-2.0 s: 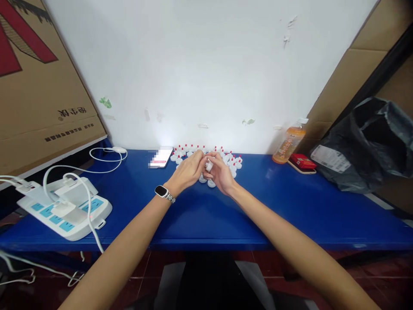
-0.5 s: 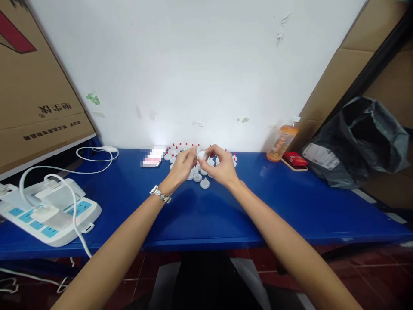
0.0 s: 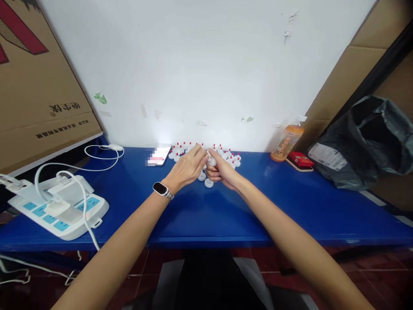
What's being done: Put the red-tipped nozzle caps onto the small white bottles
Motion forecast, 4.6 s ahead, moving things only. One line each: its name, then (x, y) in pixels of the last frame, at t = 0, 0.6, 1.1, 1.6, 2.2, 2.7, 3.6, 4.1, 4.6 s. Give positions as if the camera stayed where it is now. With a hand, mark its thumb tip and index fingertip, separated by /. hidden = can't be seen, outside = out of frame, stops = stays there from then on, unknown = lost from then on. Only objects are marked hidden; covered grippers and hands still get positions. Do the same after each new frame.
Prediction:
white nozzle cap: (211, 161) (205, 153) (224, 146) (227, 153) hidden hidden hidden hidden hidden
white nozzle cap: hidden hidden hidden hidden hidden (234, 162) (210, 157) (224, 161) (225, 173)
left hand: (208, 158)/(206, 162) (203, 146)/(195, 159) (200, 149)/(199, 151) (203, 164)/(202, 165) (209, 175)/(210, 172) (217, 172)/(215, 171) (202, 149)/(200, 162) (197, 153)/(198, 151) (211, 166)/(209, 169)
right hand: (207, 147)/(216, 168) (204, 160)/(203, 150) (222, 149)/(223, 143) (222, 149)/(222, 151) (218, 176)/(216, 171) (233, 160)/(233, 161) (215, 159)/(214, 158) (218, 160)/(219, 160) (225, 172)/(224, 171)

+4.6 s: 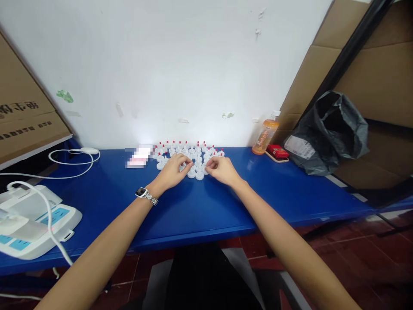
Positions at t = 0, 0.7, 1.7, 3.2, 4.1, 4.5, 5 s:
white nozzle cap: hidden (214, 155) (198, 159) (210, 166) hidden hidden hidden
left hand: (193, 164)/(192, 167) (199, 164)/(198, 166) (199, 162)/(195, 172) (201, 174)/(201, 173) (199, 174)/(200, 174) (199, 173)/(198, 173) (201, 169)/(199, 171)
right hand: (208, 169)/(207, 168) (217, 150)/(216, 151) (197, 159)/(198, 161) (207, 166)/(207, 165) (208, 170)/(209, 169) (218, 169)/(217, 169) (217, 166)/(209, 160)

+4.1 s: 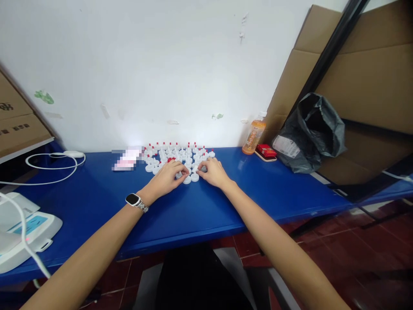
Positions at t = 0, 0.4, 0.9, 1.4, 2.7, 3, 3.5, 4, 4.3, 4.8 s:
white nozzle cap: hidden hidden hidden (205, 155) (182, 163) (182, 163) (182, 161) (183, 164) (197, 152) (197, 159)
left hand: (188, 175)/(189, 175) (188, 175)/(187, 174) (190, 170)/(187, 172) (189, 165)/(187, 169) (177, 155)/(175, 165) (176, 159)/(176, 166) (176, 154)/(175, 165) (175, 155)/(170, 164) (166, 146)/(164, 153) (172, 159)/(172, 163)
right hand: (198, 171)/(199, 170) (207, 169)/(206, 170) (206, 167)/(198, 161) (205, 155)/(204, 156) (179, 168)/(177, 158) (183, 158)/(177, 161) (179, 165)/(180, 159) (185, 165)/(178, 162) (193, 156)/(192, 149) (191, 160)/(192, 157)

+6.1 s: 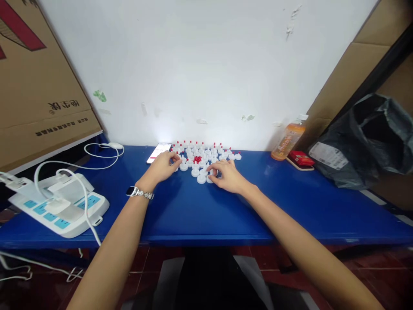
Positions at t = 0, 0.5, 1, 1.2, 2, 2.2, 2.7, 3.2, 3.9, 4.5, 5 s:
left hand: (182, 160)/(180, 163) (185, 171)/(181, 168) (191, 179)/(187, 173) (190, 176)/(187, 170) (186, 165)/(184, 167) (186, 164)/(183, 167) (185, 162)/(183, 166) (184, 163)/(183, 167) (190, 159)/(190, 160) stops
right hand: (209, 177)/(208, 175) (193, 167)/(193, 170) (199, 165)/(199, 168) (196, 158)/(195, 160) (189, 161)/(188, 159) (188, 161)/(188, 159) (195, 156)/(195, 156) (188, 162)/(187, 157) (212, 153)/(212, 155) (206, 162)/(207, 163) (206, 165)/(208, 164)

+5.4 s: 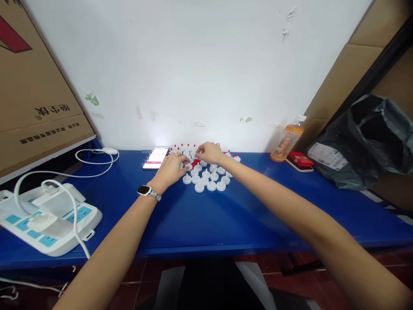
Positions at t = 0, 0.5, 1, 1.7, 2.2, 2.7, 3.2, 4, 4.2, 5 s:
white nozzle cap: hidden hidden hidden hidden (175, 161) (184, 153) (207, 158) (219, 155) (214, 162) hidden
left hand: (188, 166)/(189, 163) (186, 167)/(187, 168) (190, 164)/(191, 165) (175, 161)/(177, 160) (163, 152)/(165, 153) (176, 153)/(177, 155) (209, 167)/(206, 169) (197, 151)/(198, 150) (196, 157)/(195, 158) (194, 168)/(192, 169)
right hand: (196, 155)/(197, 157) (197, 164)/(197, 167) (200, 164)/(200, 167) (194, 158)/(193, 159) (175, 158)/(177, 157) (188, 148)/(187, 149) (207, 146)/(199, 151) (216, 154)/(217, 153) (215, 153)/(211, 158) (202, 159)/(203, 165)

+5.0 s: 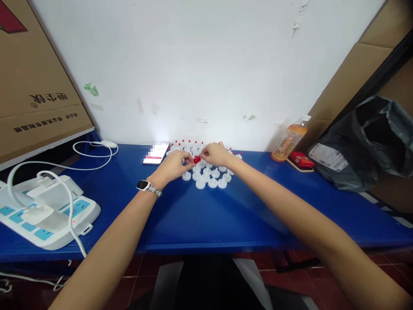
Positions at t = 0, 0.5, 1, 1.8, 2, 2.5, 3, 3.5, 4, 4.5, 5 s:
white nozzle cap: hidden hidden hidden (174, 150) (173, 148) (202, 150) (208, 154) (212, 156) (217, 151) (226, 153) (220, 163)
left hand: (195, 165)/(193, 165) (199, 165)/(195, 167) (179, 151)/(180, 152) (167, 152)/(168, 152) (169, 151)/(170, 153) (204, 160)/(199, 156) (206, 157)/(204, 161) (205, 154)/(204, 157) (182, 133)/(185, 149) (198, 150)/(198, 151) (203, 168)/(199, 171)
right hand: (204, 155)/(204, 161) (212, 156)/(211, 160) (207, 155)/(206, 157) (176, 155)/(177, 150) (177, 149)/(180, 145) (200, 151)/(206, 150) (206, 151)/(213, 155) (211, 147)/(209, 154) (212, 152)/(215, 146) (221, 153)/(220, 152) (221, 160)/(221, 162)

